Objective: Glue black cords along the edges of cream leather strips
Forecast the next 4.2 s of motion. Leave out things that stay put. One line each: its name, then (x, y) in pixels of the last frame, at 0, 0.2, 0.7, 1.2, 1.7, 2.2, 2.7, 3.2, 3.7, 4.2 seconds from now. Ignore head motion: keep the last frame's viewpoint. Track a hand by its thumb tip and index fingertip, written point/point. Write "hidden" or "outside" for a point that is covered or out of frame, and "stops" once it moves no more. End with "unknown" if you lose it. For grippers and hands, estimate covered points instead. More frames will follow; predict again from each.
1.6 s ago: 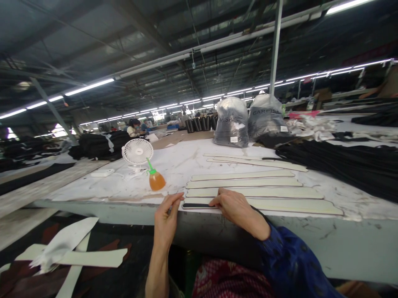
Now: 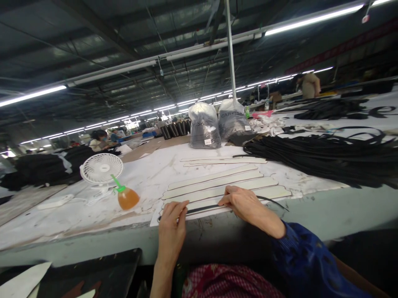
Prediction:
black flat cord: (215, 207) (217, 206) (217, 206) (219, 200) (229, 203) (229, 203) (217, 206) stops
left hand: (187, 209)/(193, 202) (208, 207)/(214, 204) (209, 206)/(215, 209) (215, 206)/(221, 201) (219, 205)/(229, 203) (219, 206)/(228, 204) (245, 200)/(253, 197) (241, 203)/(257, 195) (241, 204)/(259, 198) (242, 204)/(260, 198)
right hand: (228, 203)/(219, 206) (227, 202)/(219, 207) (227, 203)/(219, 206) (228, 201)/(220, 206) (262, 196)/(253, 198) (262, 197)/(253, 200) (264, 196)/(254, 198) (288, 189)/(278, 189) (288, 191)/(281, 189) (290, 184)/(287, 182)

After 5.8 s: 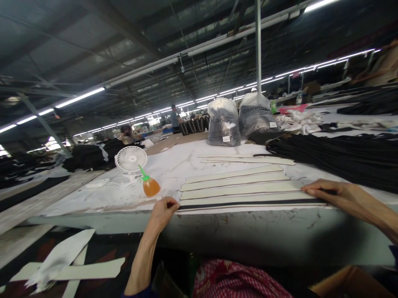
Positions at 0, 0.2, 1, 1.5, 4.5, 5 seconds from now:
cream leather strip: (246, 200) (250, 200) (251, 200) (254, 200) hidden hidden
left hand: (178, 204)/(177, 207) (179, 206)/(175, 207) (176, 206)/(172, 205) (179, 204)/(174, 206) (275, 264)/(295, 255) unknown

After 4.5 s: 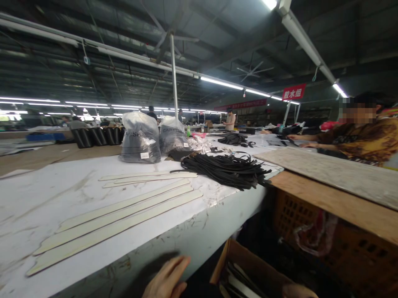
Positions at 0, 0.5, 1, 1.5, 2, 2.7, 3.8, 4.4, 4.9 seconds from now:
black flat cord: hidden (247, 169) (234, 174) (246, 203) (228, 220) (232, 221) (171, 211) (151, 216) (147, 219)

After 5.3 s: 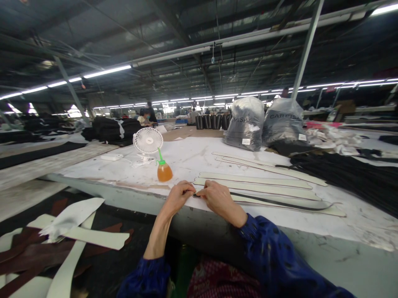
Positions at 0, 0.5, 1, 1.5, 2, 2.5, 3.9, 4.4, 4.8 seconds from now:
black flat cord: (259, 199) (259, 199) (259, 198) (257, 191) (256, 193) (258, 194) (258, 198) (255, 202) (257, 202)
left hand: (193, 191)/(197, 193) (192, 191)/(196, 192) (189, 194)/(196, 194) (188, 199)/(202, 193) (189, 199)/(203, 196) (189, 198)/(202, 196) (210, 200)/(225, 197) (209, 201)/(225, 198) (230, 192)/(240, 190)
right hand: (202, 193)/(196, 196) (202, 193)/(197, 195) (203, 192)/(199, 195) (223, 191)/(214, 192) (224, 195)/(215, 197) (225, 195)/(215, 197) (267, 196)/(256, 197) (268, 199)/(256, 201) (270, 201)/(256, 202)

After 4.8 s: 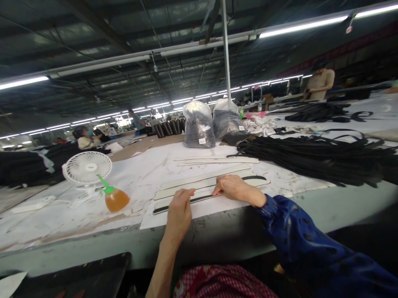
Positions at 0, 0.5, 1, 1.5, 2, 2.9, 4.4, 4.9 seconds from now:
left hand: (187, 197)/(195, 191) (208, 196)/(219, 189) (206, 198)/(221, 193) (231, 189)/(241, 184) (232, 190)/(246, 184) (235, 191)/(247, 188) (158, 205)/(159, 199) (155, 204)/(158, 201)
right hand: (221, 191)/(213, 196) (242, 185)/(233, 186) (246, 186)/(237, 188) (246, 186)/(238, 188) (271, 179)/(265, 180) (269, 181)/(264, 180) (270, 180)/(266, 177) (272, 187)/(263, 182)

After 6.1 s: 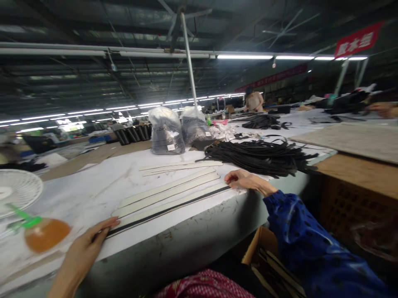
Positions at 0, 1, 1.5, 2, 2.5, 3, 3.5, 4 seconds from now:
black flat cord: (180, 206) (180, 205) (180, 205) (185, 203) (183, 204) (180, 211) (181, 211) (175, 215)
cream leather strip: (180, 203) (179, 202) (178, 202) (184, 200) (183, 201) (179, 208) (180, 208) (174, 213)
left hand: (113, 225)/(118, 219) (110, 232)/(114, 231) (107, 228)/(114, 229) (112, 234)/(114, 229) (113, 234)/(114, 230) (125, 249)/(126, 229) (126, 248)/(126, 230) (120, 247)/(123, 239)
right hand: (234, 186)/(228, 183) (230, 184)/(229, 180) (231, 184)/(229, 180) (231, 179)/(228, 179) (228, 168)/(227, 167) (206, 206)/(198, 192) (182, 232)/(175, 210) (168, 209)/(163, 208)

